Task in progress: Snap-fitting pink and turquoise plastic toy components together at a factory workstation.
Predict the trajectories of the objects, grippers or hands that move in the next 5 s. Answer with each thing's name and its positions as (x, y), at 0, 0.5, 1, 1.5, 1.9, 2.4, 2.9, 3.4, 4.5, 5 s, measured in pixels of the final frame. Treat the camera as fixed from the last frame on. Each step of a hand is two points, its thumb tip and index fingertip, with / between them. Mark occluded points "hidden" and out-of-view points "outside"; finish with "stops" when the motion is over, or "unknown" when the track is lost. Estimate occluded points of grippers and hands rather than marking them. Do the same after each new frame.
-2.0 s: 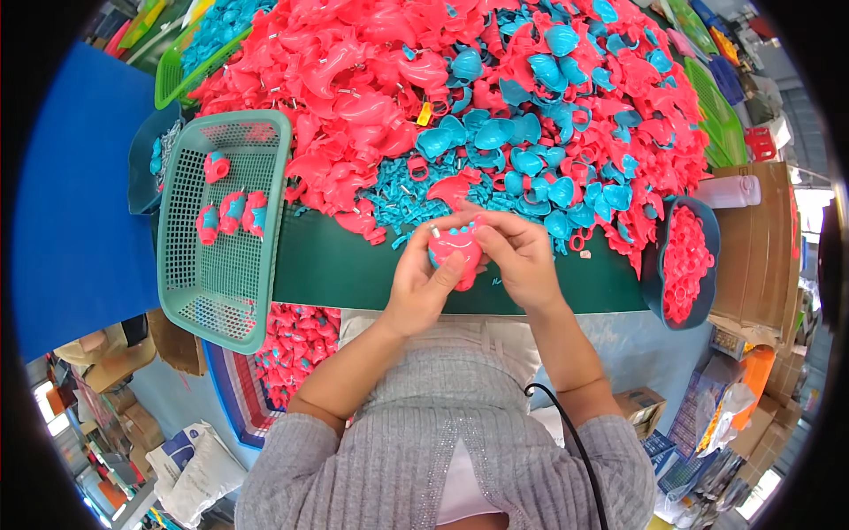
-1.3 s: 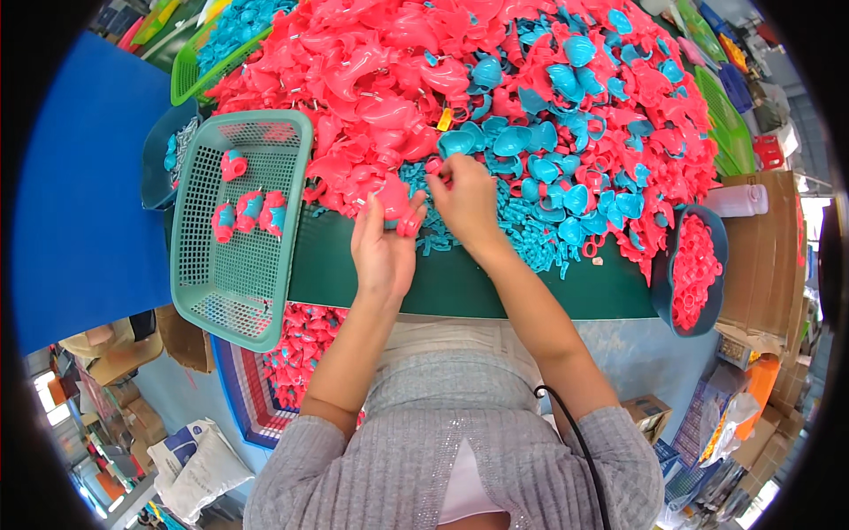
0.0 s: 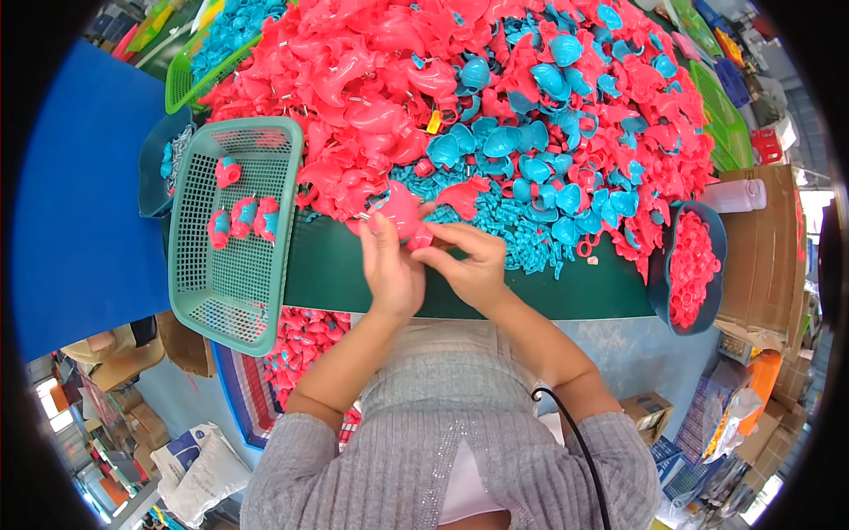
assembled pink and turquoise toy: (402, 215) (247, 248) stops
pink toy body half: (463, 196) (456, 201) (418, 216) (408, 251) (433, 240) (456, 246) (450, 256) (437, 258) (448, 261) (431, 233)
small metal pin: hidden hidden hidden hidden (446, 214) (465, 222) (444, 236) (428, 236) (443, 234) (411, 209)
left hand: (366, 217)/(386, 196) (291, 214)/(315, 186) (412, 216)/(417, 201) (405, 249)/(409, 241) (434, 238)/(439, 228) (455, 244)/(462, 236) (445, 254)/(450, 246) (436, 254)/(438, 249) (448, 255)/(453, 251) (431, 230)/(433, 220)
right hand: (423, 251)/(433, 222) (472, 188)/(466, 179) (461, 217)/(462, 207) (419, 204)/(419, 195) (449, 220)/(438, 205) (464, 231)/(462, 224) (456, 234)/(456, 225) (473, 233)/(476, 231) (461, 256)/(463, 253) (507, 176)/(515, 163)

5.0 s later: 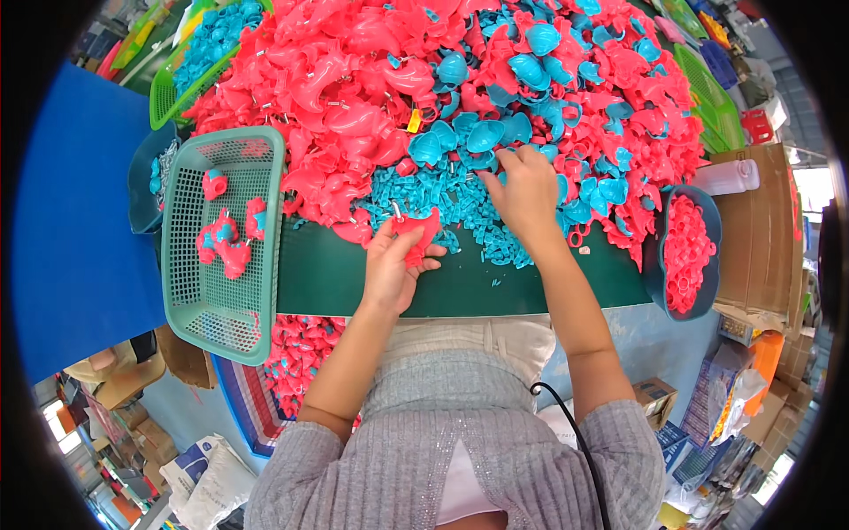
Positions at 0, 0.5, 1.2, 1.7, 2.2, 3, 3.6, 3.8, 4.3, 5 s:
pink toy body half: (418, 232) (432, 215) (446, 217) (448, 212) (453, 216) (454, 227) (448, 242) (451, 242) (436, 244) (437, 217)
small metal pin: (397, 209) (408, 196) (422, 202) (426, 205) (429, 207) (426, 212) (426, 216) (428, 218) (414, 222) (406, 207)
small turquoise plastic strip: hidden hidden (443, 200) (443, 200) (449, 203) (449, 207) (447, 224) (450, 222) (435, 225) (427, 202)
turquoise ribbed shell piece: hidden (461, 220) (441, 230) (440, 226) (445, 230) (434, 234) (428, 246) (430, 246) (417, 248) (415, 230)
left hand: (418, 229)/(420, 219) (441, 207)/(443, 198) (402, 204)/(445, 194) (405, 208)/(447, 193) (408, 210)/(452, 194) (419, 212)/(456, 204) (409, 218)/(459, 221) (412, 214)/(458, 219) (400, 217)/(446, 221) (450, 215)/(442, 199)
right hand: (492, 171)/(500, 156) (485, 229)/(482, 218) (457, 244)/(456, 234) (454, 239)/(456, 232) (457, 244)/(461, 240) (453, 249)/(458, 221) (552, 205)/(560, 174) (561, 205)/(564, 180) (608, 145)/(620, 131) (492, 220)/(487, 195)

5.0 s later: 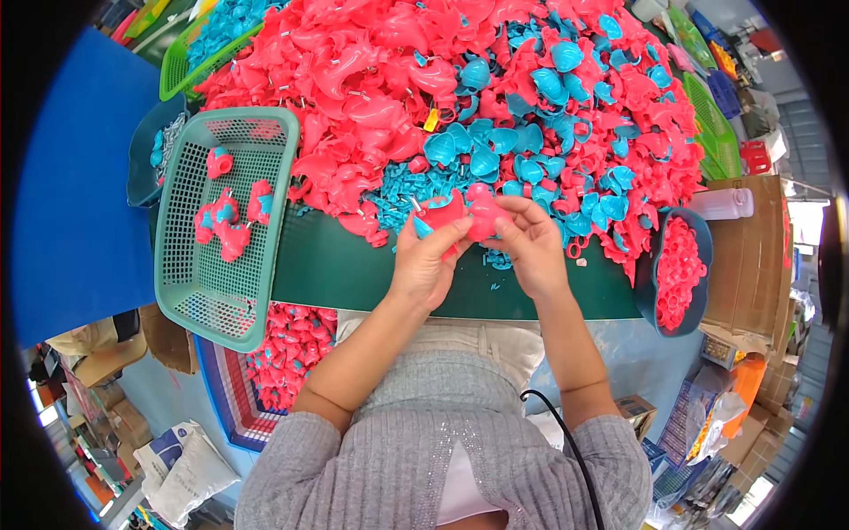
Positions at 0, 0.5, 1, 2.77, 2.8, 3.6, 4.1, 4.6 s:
pink toy body half: (444, 217) (414, 209) (395, 223) (447, 233) (448, 226) (448, 225) (446, 212) (442, 213)
small metal pin: (415, 204) (385, 201) (365, 214) (426, 213) (425, 208) (424, 207) (421, 197) (416, 197)
small turquoise plastic strip: (436, 201) (406, 195) (389, 207) (449, 215) (448, 209) (446, 208) (444, 197) (438, 197)
turquoise ribbed shell piece: (422, 228) (391, 222) (376, 234) (427, 234) (428, 227) (426, 227) (425, 219) (420, 220)
pink toy body half: (484, 213) (482, 205) (463, 187) stops
pink toy body half: hidden hidden hidden (560, 171) (561, 166) (548, 171) (498, 210) (491, 216)
left hand: (458, 216)/(451, 200) (430, 213)/(420, 196) (408, 216)/(401, 206) (460, 215)/(462, 210) (460, 214)/(462, 208) (459, 220)/(456, 213) (464, 212)/(455, 192) (461, 213)/(441, 194)
right hand: (497, 224)/(494, 200) (460, 232)/(468, 183) (574, 121)/(588, 106) (573, 179)/(571, 166) (574, 178)/(573, 165) (572, 181)/(573, 168) (514, 243)/(522, 212) (481, 247)/(503, 196)

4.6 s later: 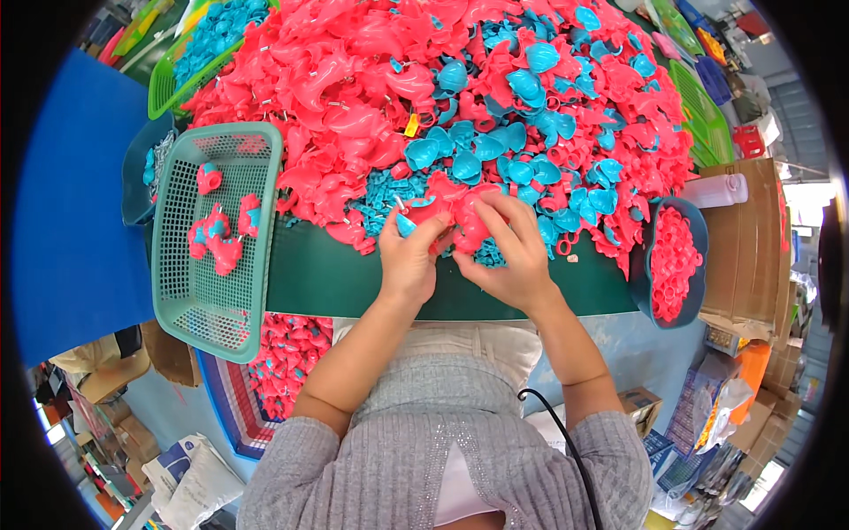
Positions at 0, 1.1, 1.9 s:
pink toy body half: (426, 217) (442, 249) (444, 261)
small metal pin: (399, 203) (440, 213) (441, 224)
turquoise ribbed shell piece: (405, 225) (435, 246) (440, 257)
pink toy body half: (474, 217) (454, 249) (456, 261)
left hand: (444, 217)/(424, 198) (403, 209)/(457, 206) (399, 236)/(461, 226)
right hand: (466, 249)/(483, 197) (452, 284)/(458, 232) (457, 293)/(461, 245)

